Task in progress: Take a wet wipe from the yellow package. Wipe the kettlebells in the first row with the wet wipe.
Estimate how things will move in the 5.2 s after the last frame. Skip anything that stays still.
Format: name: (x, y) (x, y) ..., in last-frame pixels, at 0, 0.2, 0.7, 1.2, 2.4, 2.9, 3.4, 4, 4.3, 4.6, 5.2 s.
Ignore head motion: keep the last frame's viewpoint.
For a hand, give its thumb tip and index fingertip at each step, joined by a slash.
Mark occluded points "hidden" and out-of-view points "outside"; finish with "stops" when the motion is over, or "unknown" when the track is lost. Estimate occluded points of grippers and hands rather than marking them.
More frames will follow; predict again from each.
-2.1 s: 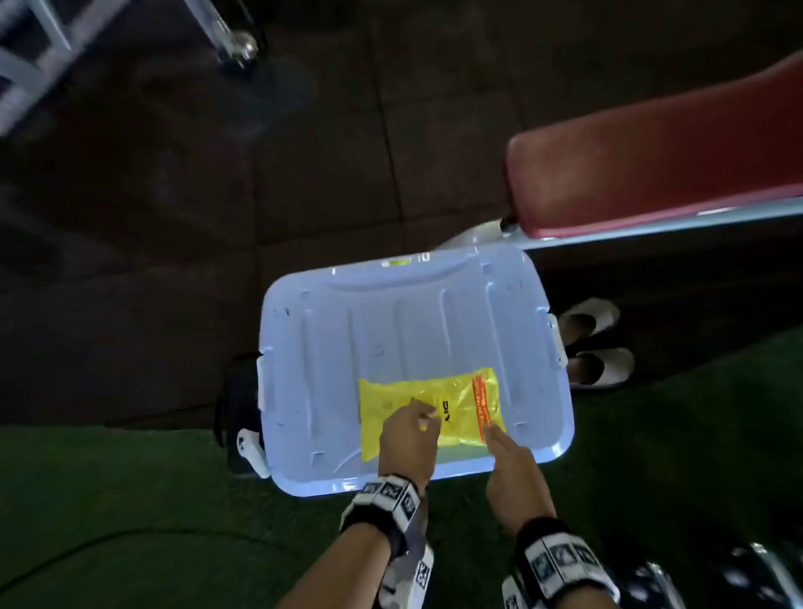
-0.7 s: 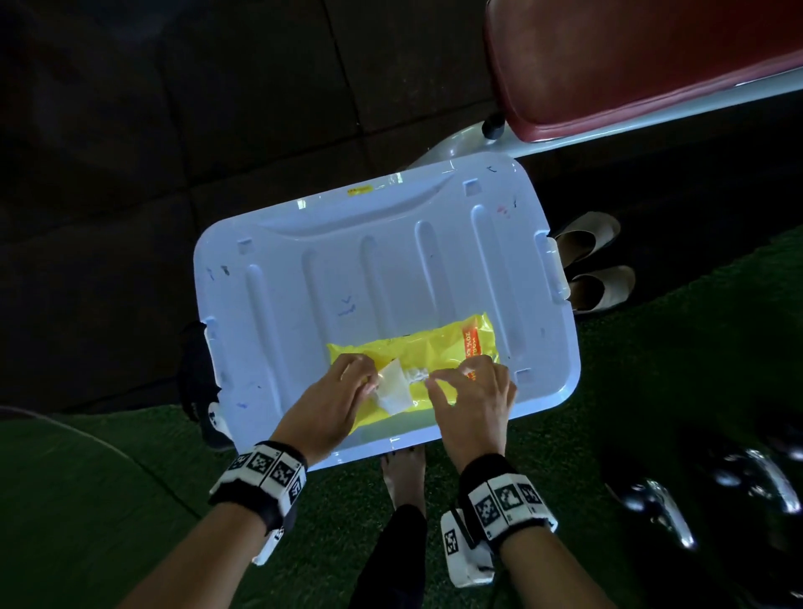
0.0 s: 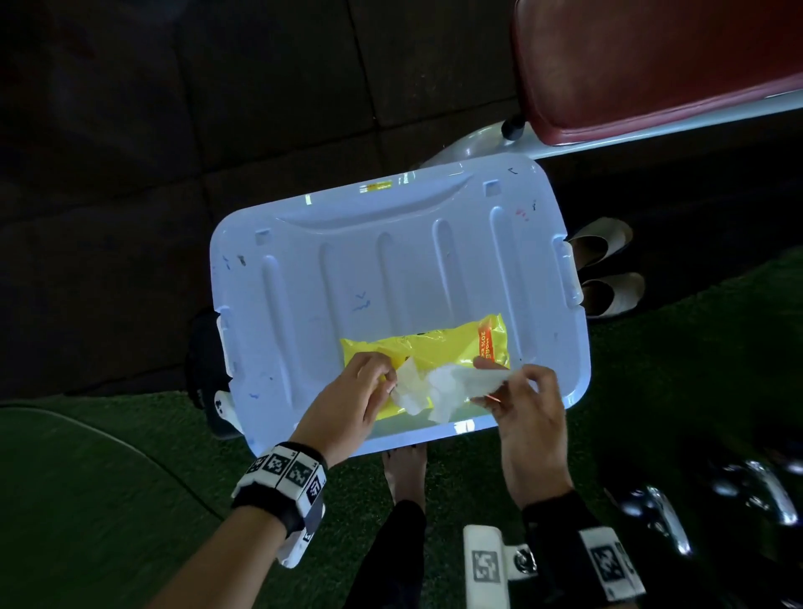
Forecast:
white wet wipe: (462, 385) (494, 392) (499, 382) (549, 428) (698, 553) (681, 524) (687, 540) (679, 552) (650, 534) (629, 533) (640, 511)
small black kettlebell with chrome handle: (642, 511) (642, 511) (642, 511) (642, 511) (642, 501) (642, 493) (642, 501) (646, 512) (642, 506) (652, 521) (652, 521)
left hand: (389, 384)/(392, 383) (396, 381)/(398, 382) (451, 390)/(464, 357) (463, 422)/(452, 379) (648, 515)/(636, 491) (642, 503)/(636, 491) (647, 508)/(641, 491) (647, 516)/(641, 500) (634, 505)/(629, 482) (631, 513)/(628, 523) (646, 508)/(653, 513)
right hand: (512, 375)/(512, 378) (549, 382)/(562, 384) (517, 397)/(506, 374) (547, 432)/(561, 421) (698, 553)/(711, 553) (681, 540)/(689, 526) (686, 553)/(698, 546) (677, 558)/(687, 559) (651, 537)/(660, 532) (630, 539)/(636, 540) (646, 545)/(660, 554)

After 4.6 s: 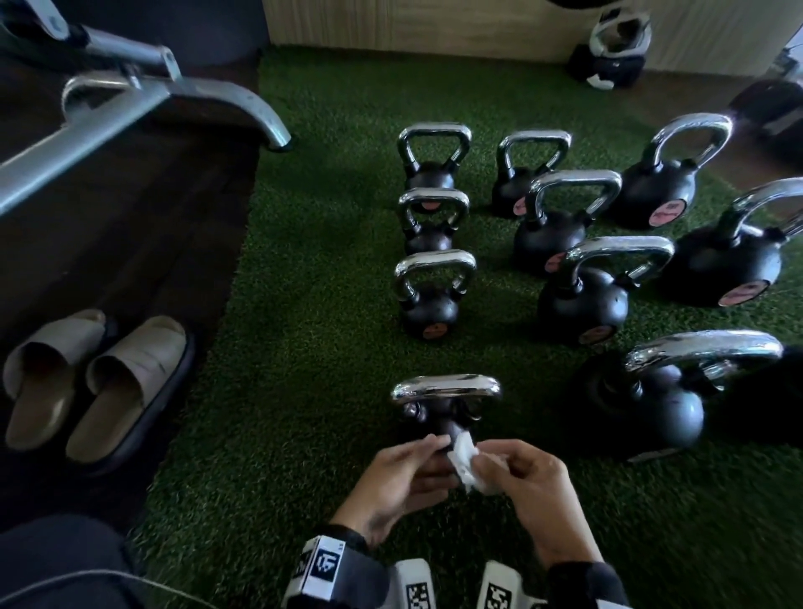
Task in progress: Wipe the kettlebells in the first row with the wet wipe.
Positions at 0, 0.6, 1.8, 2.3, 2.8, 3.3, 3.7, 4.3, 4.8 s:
white wet wipe: (464, 461) (411, 434) (394, 400) (417, 396) (435, 381) (449, 353) (437, 414) (439, 446) (415, 399)
left hand: (437, 442)/(457, 452) (404, 422)/(417, 412) (386, 399)/(392, 383) (416, 387)/(409, 373) (434, 362)/(440, 359) (445, 361)/(443, 345) (441, 407)/(447, 390) (444, 450)/(450, 443) (409, 398)/(411, 391)
right hand: (474, 462)/(476, 452) (493, 435)/(501, 419) (456, 413)/(462, 408) (458, 444)/(467, 440) (437, 415)/(453, 390) (444, 413)/(450, 390) (443, 412)/(450, 390) (445, 419)/(446, 406) (453, 399)/(458, 370)

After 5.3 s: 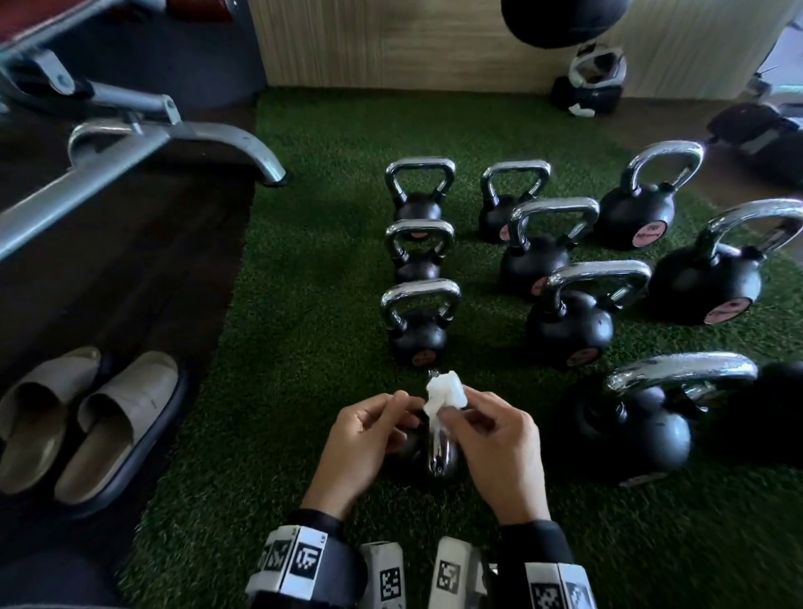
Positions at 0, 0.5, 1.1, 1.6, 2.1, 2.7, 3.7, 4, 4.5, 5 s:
white wet wipe: (444, 394) (472, 408) (450, 393) (455, 369) (434, 401) (426, 447) (434, 435) (445, 403) (420, 401) (464, 396)
small black kettlebell with chrome handle: (435, 437) (433, 434) (430, 431) (433, 422) (425, 415) (421, 421) (423, 433) (425, 434) stops
left hand: (405, 398)/(421, 406) (452, 466)/(423, 403) (443, 469)/(434, 399) (444, 463)/(436, 409) (446, 458)/(440, 408) (434, 476)/(441, 410) (437, 483)/(451, 420) (436, 482)/(448, 407) (435, 485)/(435, 404) (421, 502)/(421, 404)
right hand: (443, 413)/(442, 395) (477, 410)/(474, 427) (449, 401)/(440, 414) (457, 378)/(450, 388) (443, 413)/(434, 396) (422, 449)/(418, 449) (429, 436)/(416, 429) (436, 413)/(436, 406) (443, 399)/(446, 401) (468, 398)/(464, 383)

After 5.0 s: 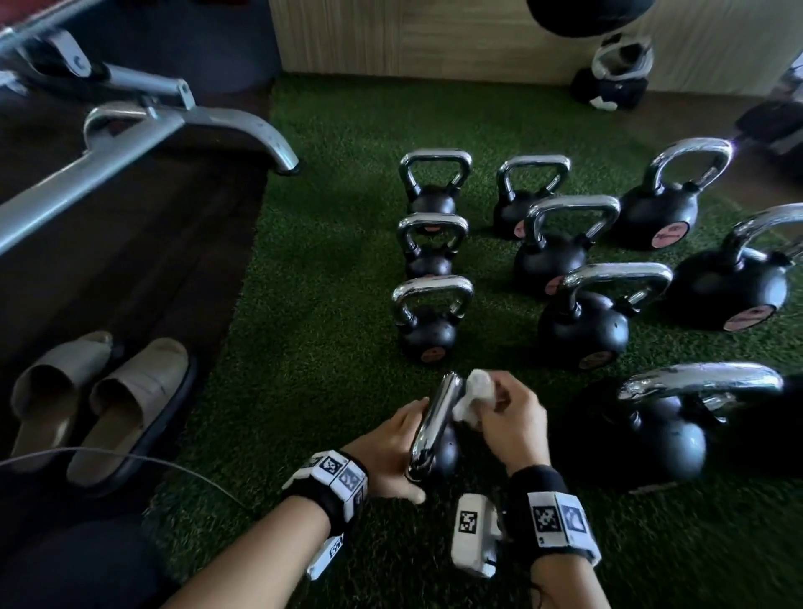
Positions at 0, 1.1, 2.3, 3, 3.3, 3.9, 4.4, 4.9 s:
white wet wipe: (474, 396) (500, 403) (446, 278) (473, 299) (471, 310) (459, 291) (443, 285) (440, 273)
small black kettlebell with chrome handle: (435, 434) (443, 427) (444, 412) stops
small black kettlebell with chrome handle: (430, 321) (430, 321) (428, 312) (430, 311) (432, 310) (434, 277) (434, 277) (446, 310)
left hand: (426, 500)/(429, 401) (428, 434)/(430, 394) (429, 312)/(417, 328) (426, 315)/(411, 326) (427, 312)/(412, 326) (408, 289)/(415, 291) (442, 279)/(447, 267) (434, 282)/(445, 260)
right hand: (477, 398)/(474, 383) (481, 410)/(474, 393) (450, 279)/(444, 267) (480, 295)/(466, 294) (473, 308)/(462, 300) (462, 294)/(468, 282) (457, 293)/(453, 271) (441, 320)/(450, 308)

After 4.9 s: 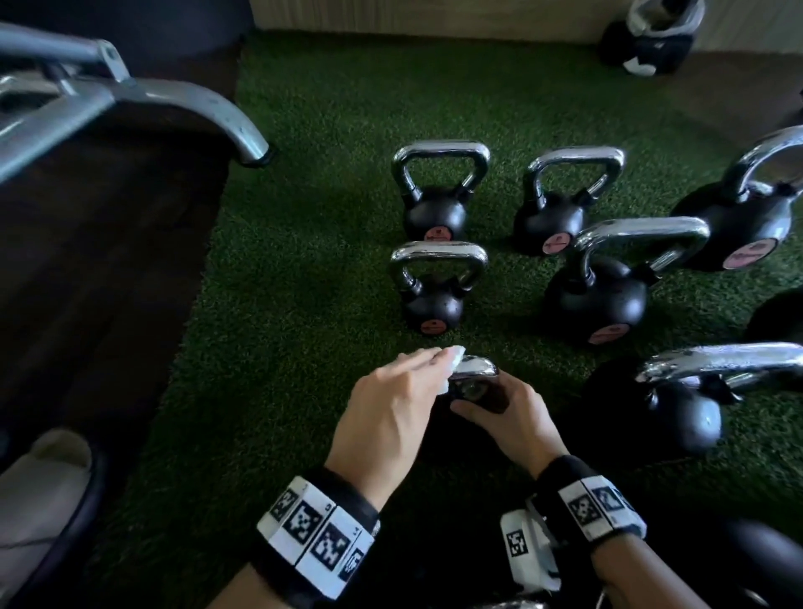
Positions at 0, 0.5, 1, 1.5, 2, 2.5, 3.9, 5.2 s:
white wet wipe: (452, 363) (397, 375) (391, 422) (422, 351) (438, 347) (452, 363) (432, 359) (464, 342)
small black kettlebell with chrome handle: (459, 402) (442, 402) (438, 403) (440, 393) (441, 393) (445, 399) (442, 409) (440, 391)
left hand: (443, 378)/(460, 342) (379, 387)/(381, 360) (389, 413)/(395, 400) (423, 357)/(429, 344) (430, 350)/(441, 344) (437, 366)/(444, 344) (421, 364)/(420, 357) (462, 432)/(426, 353)
right hand: (451, 406)/(463, 383) (455, 410)/(467, 391) (457, 411)/(472, 394) (472, 458)/(457, 435) (447, 418)/(449, 378) (446, 415)/(449, 381) (442, 401)/(442, 355) (461, 352)/(455, 330)

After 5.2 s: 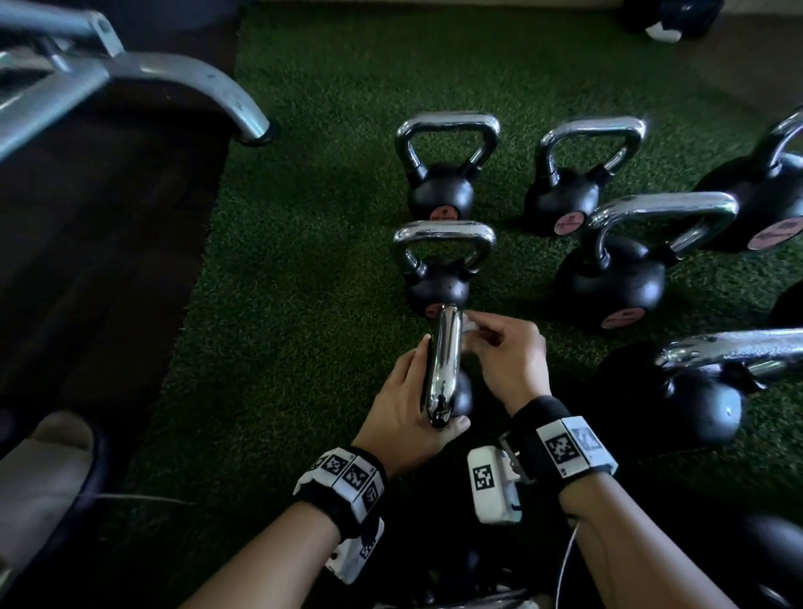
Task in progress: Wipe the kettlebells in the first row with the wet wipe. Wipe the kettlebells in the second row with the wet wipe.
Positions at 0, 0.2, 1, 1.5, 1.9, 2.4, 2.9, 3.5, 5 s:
white wet wipe: (469, 326) (461, 327) (435, 361) (418, 375) (405, 386) (439, 375) (463, 347) (430, 343) (520, 363)
small black kettlebell with chrome handle: (444, 377) (440, 373) (430, 351) (436, 366) (436, 372) (434, 374) (439, 379) (440, 379) (450, 382)
left hand: (466, 419)/(429, 338) (461, 416)/(428, 341) (463, 392)/(457, 346) (456, 417)/(455, 352) (453, 425)/(446, 345) (452, 430)/(444, 351) (451, 432)/(440, 349) (452, 433)/(434, 351) (431, 390)/(424, 380)
right hand: (466, 337)/(461, 314) (467, 331)/(457, 310) (439, 370)/(438, 351) (438, 378)/(434, 364) (435, 394)/(425, 390) (448, 373)/(432, 364) (461, 348)/(456, 338) (455, 346)/(459, 345) (482, 380)/(491, 349)

